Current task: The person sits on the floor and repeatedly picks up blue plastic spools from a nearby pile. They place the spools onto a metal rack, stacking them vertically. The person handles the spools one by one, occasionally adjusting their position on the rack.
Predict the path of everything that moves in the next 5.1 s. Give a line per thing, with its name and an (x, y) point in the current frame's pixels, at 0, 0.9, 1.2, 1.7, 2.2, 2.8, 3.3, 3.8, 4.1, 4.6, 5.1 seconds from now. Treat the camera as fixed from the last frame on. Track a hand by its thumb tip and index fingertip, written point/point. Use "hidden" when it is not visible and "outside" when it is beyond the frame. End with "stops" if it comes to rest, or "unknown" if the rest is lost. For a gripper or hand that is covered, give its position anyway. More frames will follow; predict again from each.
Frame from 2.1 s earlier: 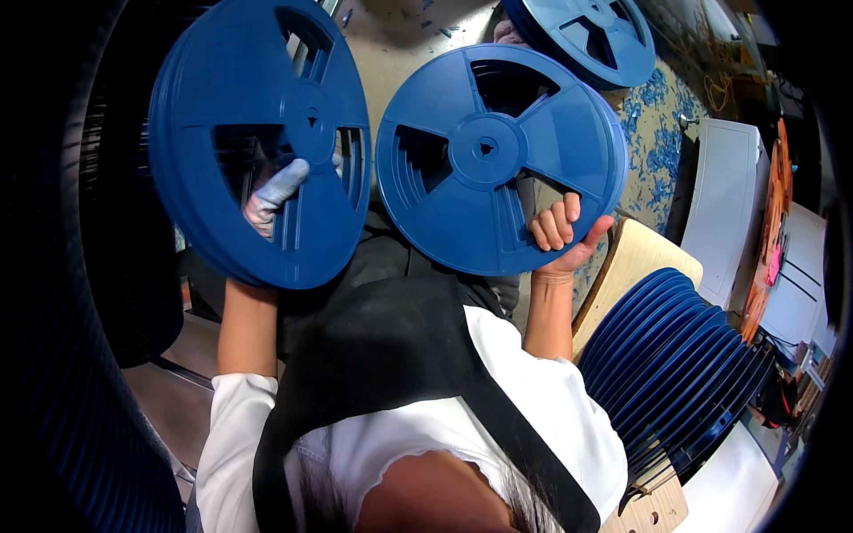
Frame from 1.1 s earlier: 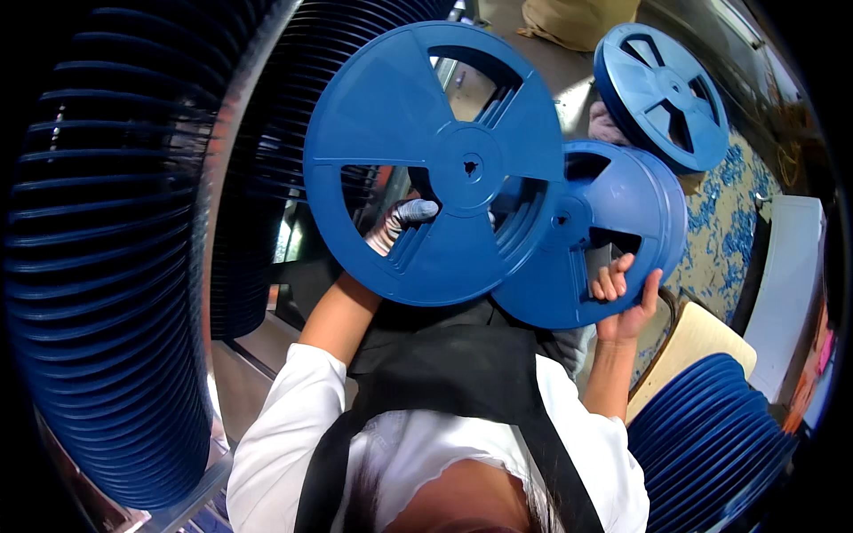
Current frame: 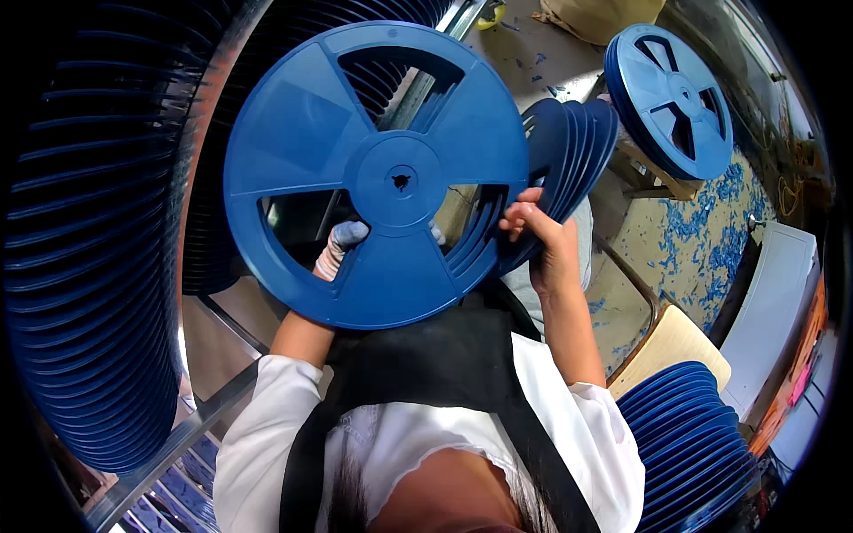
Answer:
bunch of blue plastic spools: (389, 179) (349, 212) (319, 298) (291, 252) (333, 198) (304, 164) (305, 165) hidden hidden hidden hidden
bunch of blue plastic spools: (560, 167) (492, 160) (491, 187) (489, 162) (488, 163) (485, 165) (485, 138) (525, 157) (534, 172) (562, 192) (598, 217)
bunch of blue plastic spools: hidden hidden hidden hidden hidden hidden hidden hidden hidden (382, 102) (452, 126)
left hand: (364, 220)/(422, 194) (299, 282)/(337, 248) (295, 320)/(322, 287) (314, 245)/(317, 225) (334, 189)/(346, 180) (278, 149)/(288, 133) (267, 194)/(285, 186) (386, 156)/(382, 127) (517, 209)/(489, 156) (371, 145)/(429, 122) (409, 136)/(483, 152)
right hand: (527, 205)/(525, 198) (442, 208)/(452, 196) (527, 159)/(516, 170) (539, 160)/(527, 171) (533, 159)/(523, 172) (533, 166)/(518, 180) (634, 171)/(587, 183) (662, 232)/(626, 231) (633, 265)/(581, 246) (652, 271)/(617, 252) (632, 272)/(603, 259)

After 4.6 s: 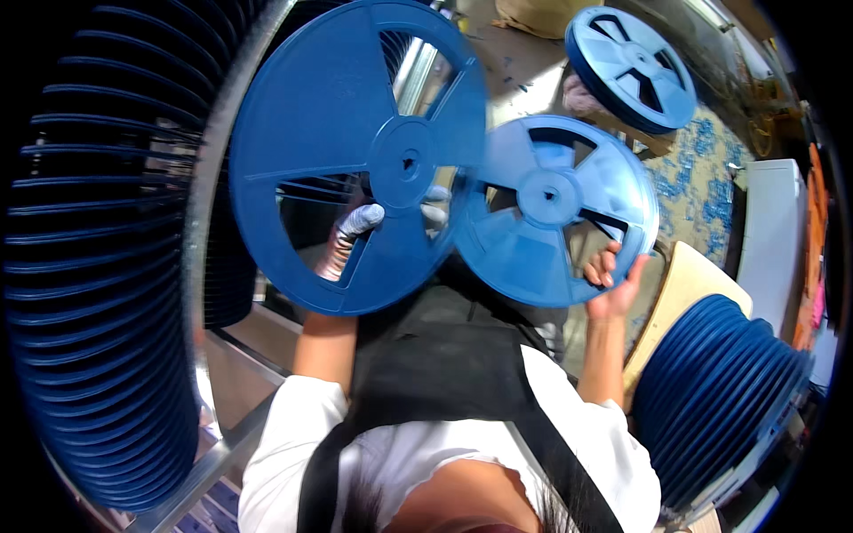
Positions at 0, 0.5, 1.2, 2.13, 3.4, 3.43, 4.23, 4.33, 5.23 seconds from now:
bunch of blue plastic spools: (553, 203) (589, 216) (542, 205) (583, 181) (618, 172) (618, 174) (437, 207) (435, 214) (422, 234)
bunch of blue plastic spools: (380, 160) (447, 169) (359, 184) (443, 192) (404, 213) (405, 212) (429, 212) (429, 220) (416, 240)
left hand: (381, 204)/(425, 169) (412, 187)/(480, 188) (379, 221)/(396, 205) (472, 214)/(477, 197) (419, 258)/(452, 217) (424, 258)/(454, 219) (474, 246)/(474, 217) (473, 251)/(475, 221) (443, 262)/(447, 231)
right hand: (649, 254)/(614, 245) (632, 258)/(603, 254) (638, 262)/(605, 254) (642, 261)/(604, 238) (690, 269)/(663, 248) (690, 269)/(662, 247) (374, 336)/(390, 290) (361, 330)/(371, 294) (517, 203)/(520, 177)

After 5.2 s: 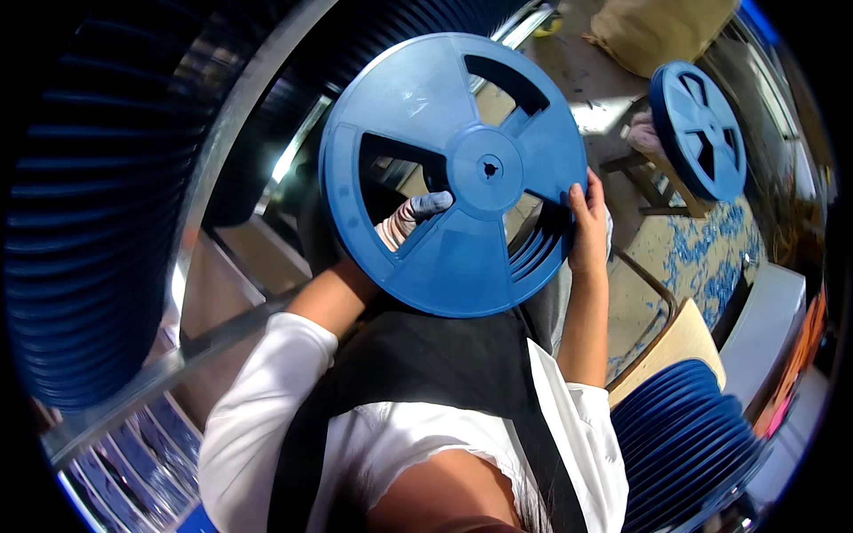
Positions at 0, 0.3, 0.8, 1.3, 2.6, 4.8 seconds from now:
bunch of blue plastic spools: (469, 171) (424, 226) hidden hidden hidden hidden
bunch of blue plastic spools: (460, 173) (406, 231) (329, 171) (361, 222) (474, 167) (342, 135)
left hand: (490, 200)/(499, 176) (448, 250)/(451, 224) (366, 268)/(368, 240) (296, 274)/(299, 244) (375, 245)/(363, 223) (299, 148)/(315, 139)
right hand: (574, 182)/(579, 164) (502, 204)/(496, 198) (463, 151)/(433, 144) (379, 138)/(381, 136) (399, 130)/(387, 122) (611, 103)/(638, 89)

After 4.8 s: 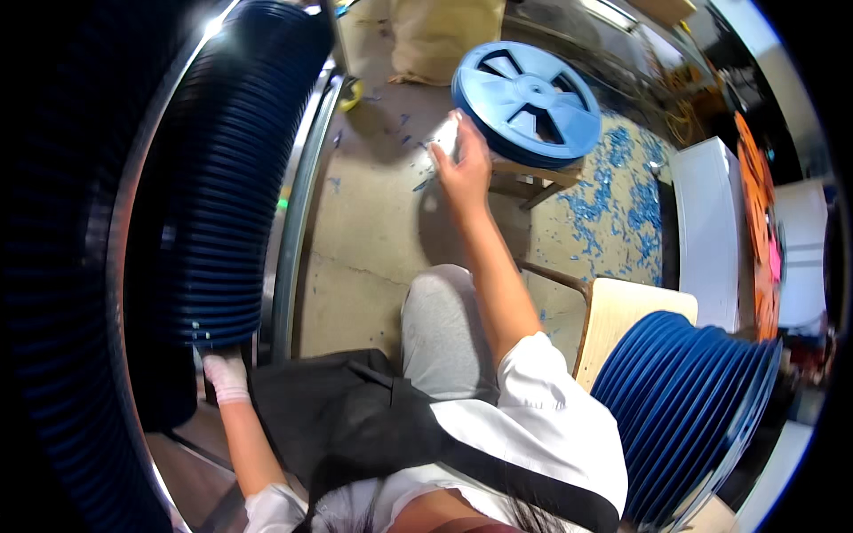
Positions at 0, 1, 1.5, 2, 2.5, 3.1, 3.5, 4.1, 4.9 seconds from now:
bunch of blue plastic spools: (216, 326) (191, 337) (191, 337) (191, 337) hidden hidden hidden hidden hidden
small stack of blue plastic spools: (529, 101) (506, 73) (385, 212) (399, 214) (456, 206) (507, 191) (491, 196) (478, 205) (491, 198)
bunch of blue plastic spools: hidden hidden hidden hidden (345, 225) (330, 240) (286, 260) (259, 269) (359, 245)
left hand: (202, 331)/(212, 314) (251, 370)/(239, 352) (279, 342)/(262, 311) (291, 297)/(266, 264) (373, 266)/(358, 215) (299, 279)/(359, 242) (274, 324)/(326, 264) (302, 314)/(312, 264) (401, 277)/(385, 240)
right hand: (430, 154)/(449, 121) (576, 72)/(555, 91) (531, 224)/(493, 235) (538, 236)/(500, 241) (546, 263)/(493, 257) (612, 258)/(575, 243) (602, 258)/(566, 246) (595, 252)/(559, 244) (572, 268)/(520, 254)

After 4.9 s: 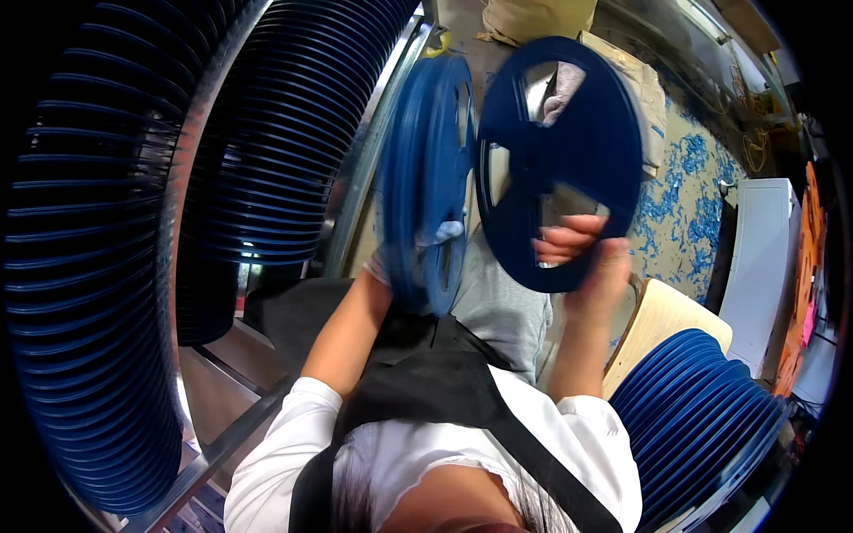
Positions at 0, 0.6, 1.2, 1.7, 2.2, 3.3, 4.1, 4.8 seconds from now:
small stack of blue plastic spools: (557, 163) (623, 155) (604, 158) (440, 193) (406, 214) hidden hidden hidden
bunch of blue plastic spools: (426, 184) (408, 213) (372, 224) (368, 210) (400, 216) (291, 396) (283, 334) (271, 273)
left hand: (460, 220)/(451, 184) (364, 256)/(430, 229) (345, 271)/(404, 227) (445, 231)/(461, 205) (421, 243)/(455, 219) (257, 395)/(278, 370) (271, 330)/(285, 306) (290, 256)/(272, 235)
right hand: (621, 245)/(575, 222) (682, 264)/(665, 252) (682, 267)/(659, 248) (414, 319)/(443, 268) (424, 298)/(435, 243) (299, 267)/(292, 264) (299, 269)/(292, 247) (309, 267)/(303, 252)

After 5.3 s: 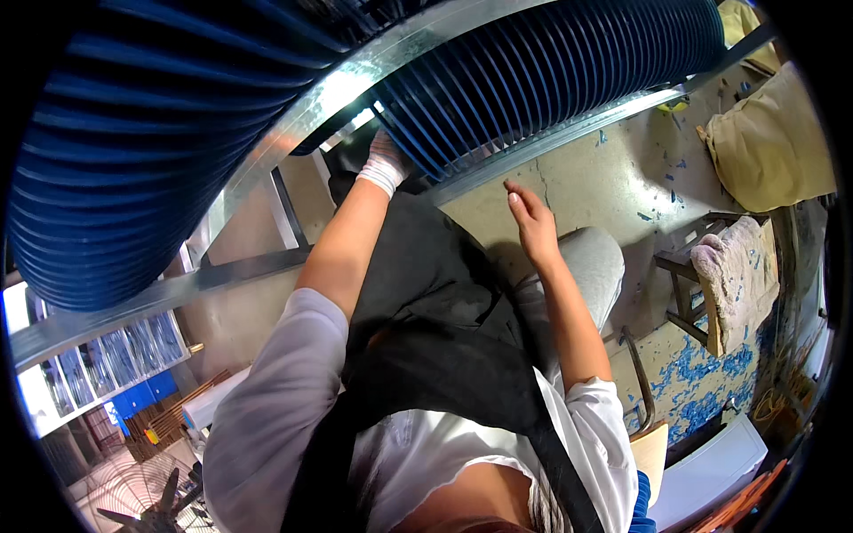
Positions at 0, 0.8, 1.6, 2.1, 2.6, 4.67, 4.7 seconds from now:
tall stack of blue plastic spools: (642, 504) (642, 504) outside outside outside outside outside
left hand: (425, 137)/(427, 116) (371, 182)/(367, 178) (401, 271)/(399, 271) (310, 242)/(322, 226) (354, 290)/(363, 268) (257, 402)/(278, 366) (250, 403)/(271, 370)
right hand: (513, 194)/(509, 183) (501, 233)/(507, 229) outside outside (487, 532)/(513, 532) unknown

